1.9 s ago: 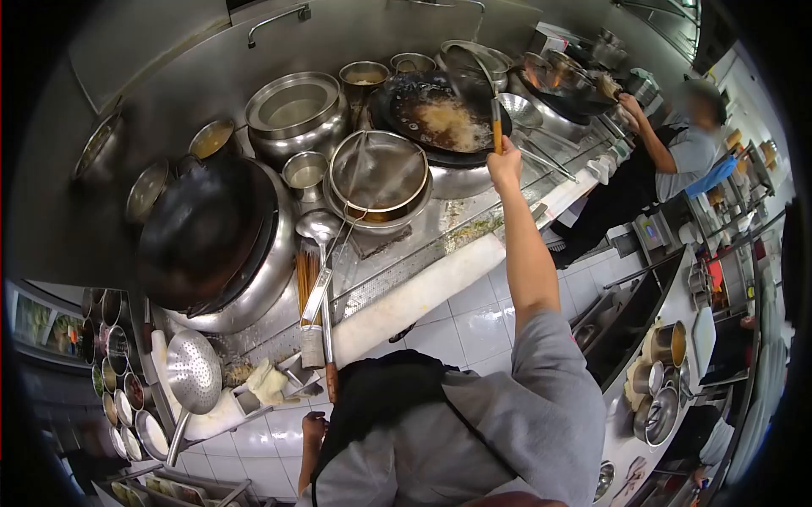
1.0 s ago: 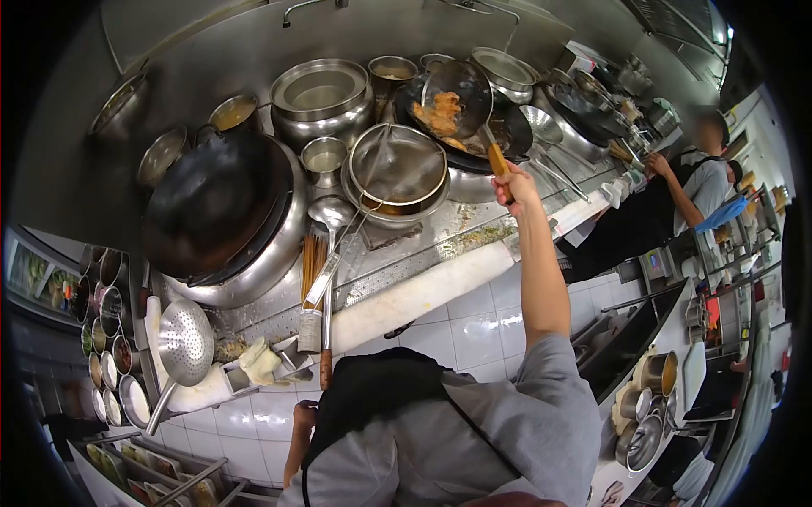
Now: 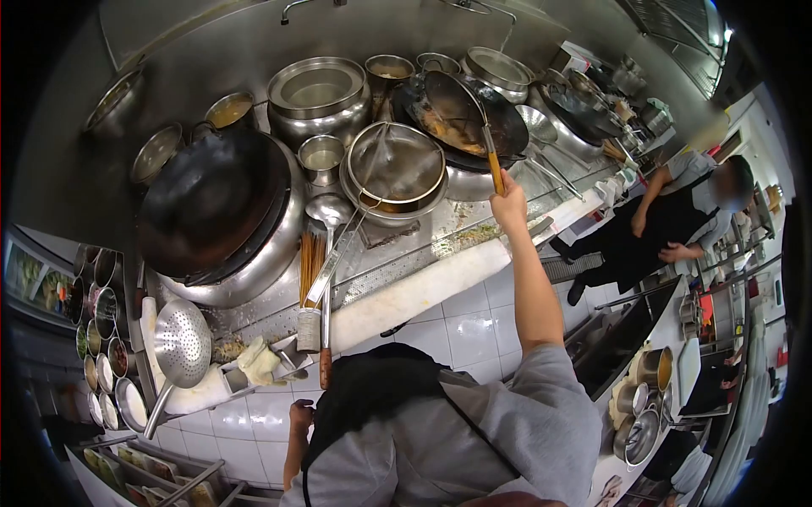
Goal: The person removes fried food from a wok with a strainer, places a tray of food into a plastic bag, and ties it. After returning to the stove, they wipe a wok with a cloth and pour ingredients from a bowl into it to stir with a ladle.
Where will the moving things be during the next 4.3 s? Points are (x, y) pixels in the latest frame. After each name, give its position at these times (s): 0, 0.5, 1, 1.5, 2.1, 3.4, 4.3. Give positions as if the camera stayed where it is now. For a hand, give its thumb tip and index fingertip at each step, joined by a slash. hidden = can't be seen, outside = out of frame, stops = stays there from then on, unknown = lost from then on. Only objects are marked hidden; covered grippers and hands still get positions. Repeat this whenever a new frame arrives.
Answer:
wire strainer with wooden handle: (461, 106) (470, 106) (474, 140) (474, 140) (474, 140) hidden hidden
dark bottle with green band: hidden hidden hidden (502, 459) hidden (502, 475) (525, 454)
left hand: (309, 409)/(312, 400) (318, 416)/(319, 412) (337, 393)/(345, 386) (389, 441)/(408, 439) (439, 473)/(429, 468) (505, 468)/(499, 461) (532, 423)/(533, 417)
right hand: (498, 195)/(505, 167) (486, 167)/(495, 143) (466, 217)/(491, 193) (465, 429)/(471, 427) (518, 469)/(533, 471) (510, 465)/(533, 471) (508, 466)/(530, 471)

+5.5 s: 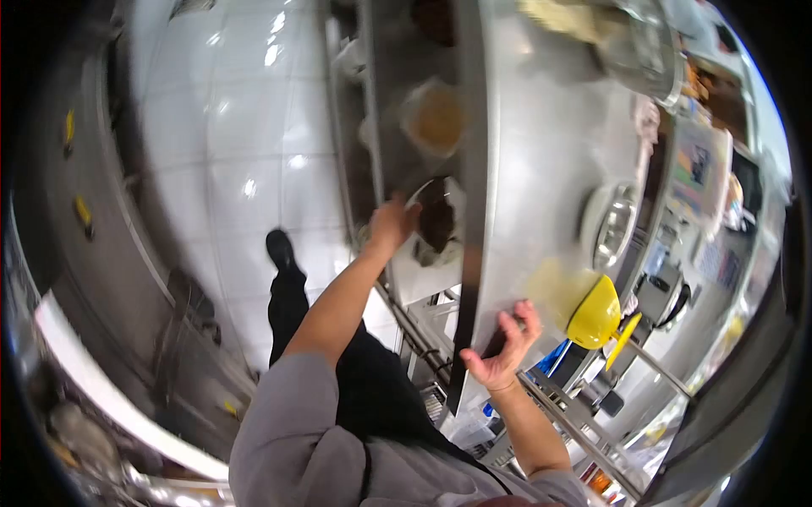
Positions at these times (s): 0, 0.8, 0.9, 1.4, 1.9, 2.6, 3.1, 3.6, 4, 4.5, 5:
white tray of orange food: (436, 118) (377, 136) (372, 169) (506, 379) (555, 365) (536, 332) (544, 344) (541, 343) (534, 332) (531, 333) (528, 308)
clear plastic bag: hidden (376, 131) (371, 163) (513, 383) (568, 370) (553, 337) (557, 354) (554, 357) (548, 347) (551, 353) (536, 338)
left hand: (414, 207)/(399, 201) (358, 147)/(357, 137) (332, 184)/(332, 172) (480, 412)/(482, 383) (541, 392)/(569, 376) (525, 362)/(546, 340) (509, 389)/(520, 380) (513, 389)/(520, 382) (524, 367)/(547, 344) (532, 363)/(553, 326) (540, 342)/(560, 308)
right hand: (458, 351)/(503, 313) (480, 358)/(519, 326) (483, 362)/(522, 331) (554, 382)/(548, 356) (533, 389)/(564, 378) (532, 356)/(557, 333) (512, 385)/(531, 371) (542, 365)/(549, 354) (534, 357)/(558, 339) (570, 360)/(586, 344) (541, 348)/(546, 337)

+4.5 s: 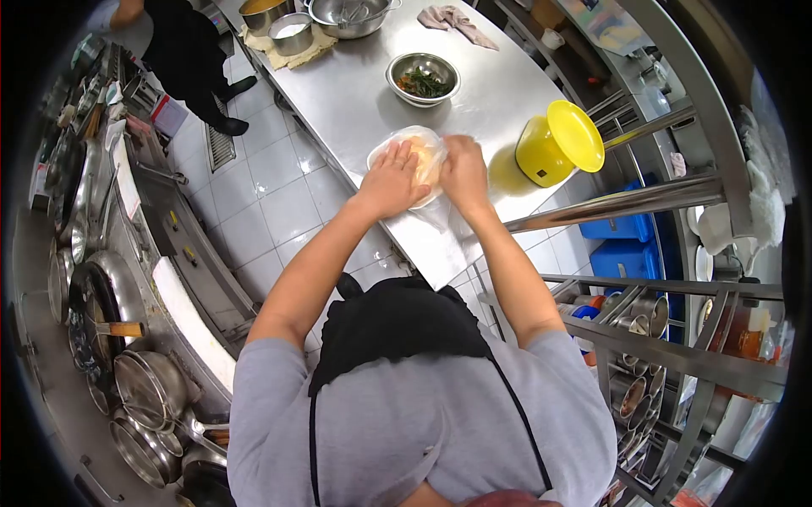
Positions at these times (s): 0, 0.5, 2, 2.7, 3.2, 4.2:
left hand: (422, 183)/(413, 150) (431, 172)/(417, 140) (440, 173)/(441, 158) (433, 176)/(430, 171) (426, 171)/(424, 168) (424, 186)/(428, 171)
right hand: (447, 158)/(446, 138) (446, 179)/(450, 172) (446, 175)/(441, 163) (441, 174)/(438, 168) (436, 180)/(438, 169) (430, 200)/(429, 189)

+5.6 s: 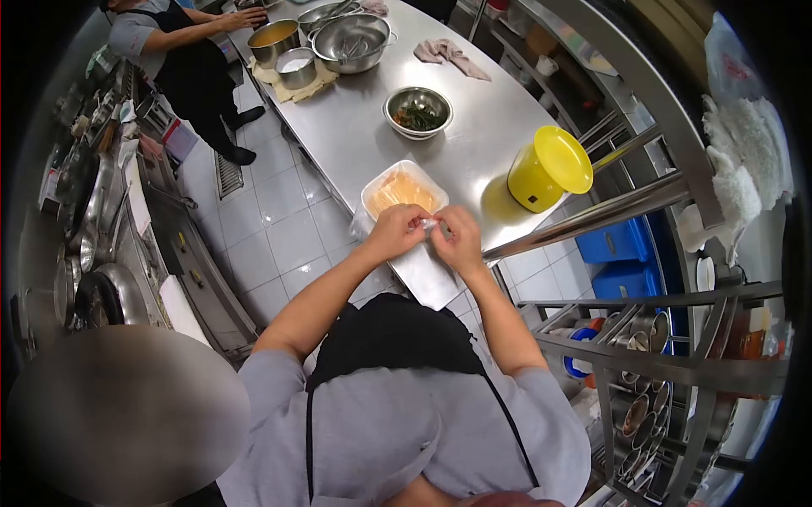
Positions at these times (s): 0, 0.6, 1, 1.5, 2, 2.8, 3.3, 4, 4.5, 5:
white tray of orange food: (403, 196) (403, 196) (403, 196) (403, 196) (403, 196) (403, 196) (403, 196) (408, 203) (418, 208) (417, 211)
clear plastic bag: (409, 215) (410, 216) (412, 221) (410, 211) (414, 219) (406, 228) (424, 234) (452, 224) (462, 224) (459, 228)
left hand: (421, 230)/(427, 218) (421, 226)/(420, 220) (422, 233)/(426, 225) (368, 213)/(369, 198) (380, 219)/(382, 214) (369, 204)/(368, 207) (428, 264)/(430, 239) (389, 213)/(382, 198) (401, 223)/(390, 196) (394, 225)/(394, 196)
right hand: (441, 221)/(442, 216) (437, 228)/(433, 220) (445, 220)/(444, 203) (445, 218)/(447, 217) (457, 239)/(457, 232) (438, 259)/(435, 239) (436, 257)/(433, 243) (422, 215)/(427, 205) (434, 202)/(438, 194) (444, 215)/(459, 192)

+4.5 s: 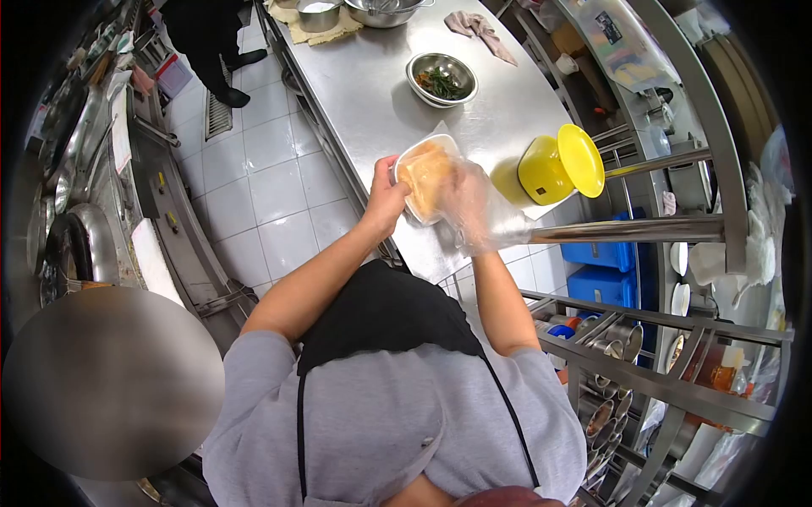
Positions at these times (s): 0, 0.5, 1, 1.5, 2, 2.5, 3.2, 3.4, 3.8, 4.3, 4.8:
white tray of orange food: (428, 177) (428, 180) (424, 192) (422, 193) (418, 181) (426, 186) (414, 175) (411, 169) (414, 162) (411, 162) (409, 165)
clear plastic bag: (472, 203) (470, 207) (459, 208) (459, 212) (454, 191) (453, 194) (447, 191) (440, 191) (439, 174) (427, 174) (423, 171)
left hand: (408, 190)/(401, 159) (402, 191)/(405, 160) (403, 178)/(407, 170) (408, 174)/(415, 171) (393, 164)/(393, 160) (404, 171)/(396, 166) (401, 177)/(382, 151) (392, 169)/(378, 127) (415, 187)/(409, 152) (396, 191)/(397, 163) (390, 202)/(396, 179)
right hand: (449, 175)/(452, 167) (457, 190)/(478, 170) (429, 195)/(449, 170) (431, 196)/(441, 171) (430, 198)/(440, 178) (455, 207)/(464, 194) (453, 188)/(453, 184) (471, 240)/(474, 243) (421, 183)/(424, 152) (405, 198)/(416, 175) (410, 180)/(415, 158)

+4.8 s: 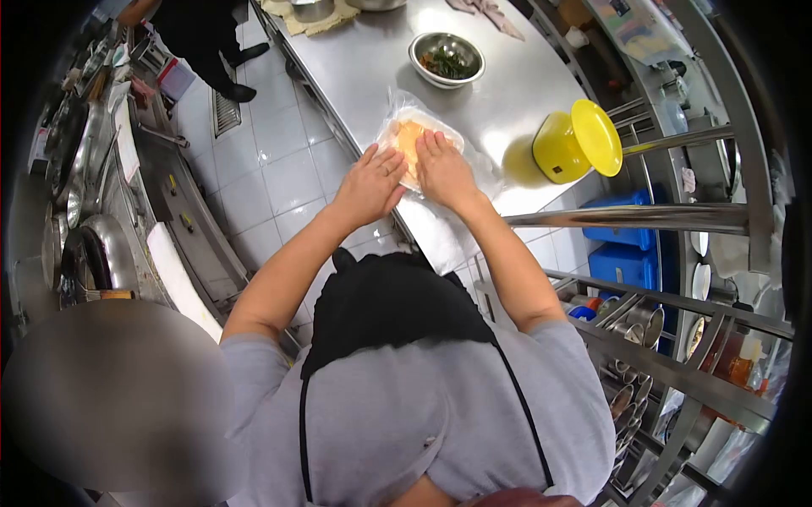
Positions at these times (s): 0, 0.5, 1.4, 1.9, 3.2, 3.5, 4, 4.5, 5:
wire strainer with wooden handle: (96, 295) (96, 295) (96, 295) (96, 295) (96, 295) (96, 295) (96, 295) (62, 281) (80, 309)
white tray of orange food: (417, 150) (413, 151) (423, 141) (431, 140) (420, 147) (420, 147) hidden hidden hidden
clear plastic bag: (434, 155) (427, 163) (431, 158) (433, 158) (415, 169) (415, 169) hidden hidden hidden
left hand: (401, 188)/(405, 165) (386, 176)/(395, 155) (395, 159)/(404, 138) (435, 162)/(429, 127) (313, 311)/(310, 304) (298, 310)/(295, 300) (253, 312)/(245, 303) (274, 435)/(279, 421) (359, 374)/(362, 371)
right hand: (420, 165)/(424, 141) (415, 169)/(415, 140) (426, 145)/(429, 139) (450, 176)/(444, 166) (333, 253)/(324, 245) (265, 269)/(266, 263) (136, 311)/(114, 301) (77, 271)/(80, 269) (90, 293)/(93, 293)

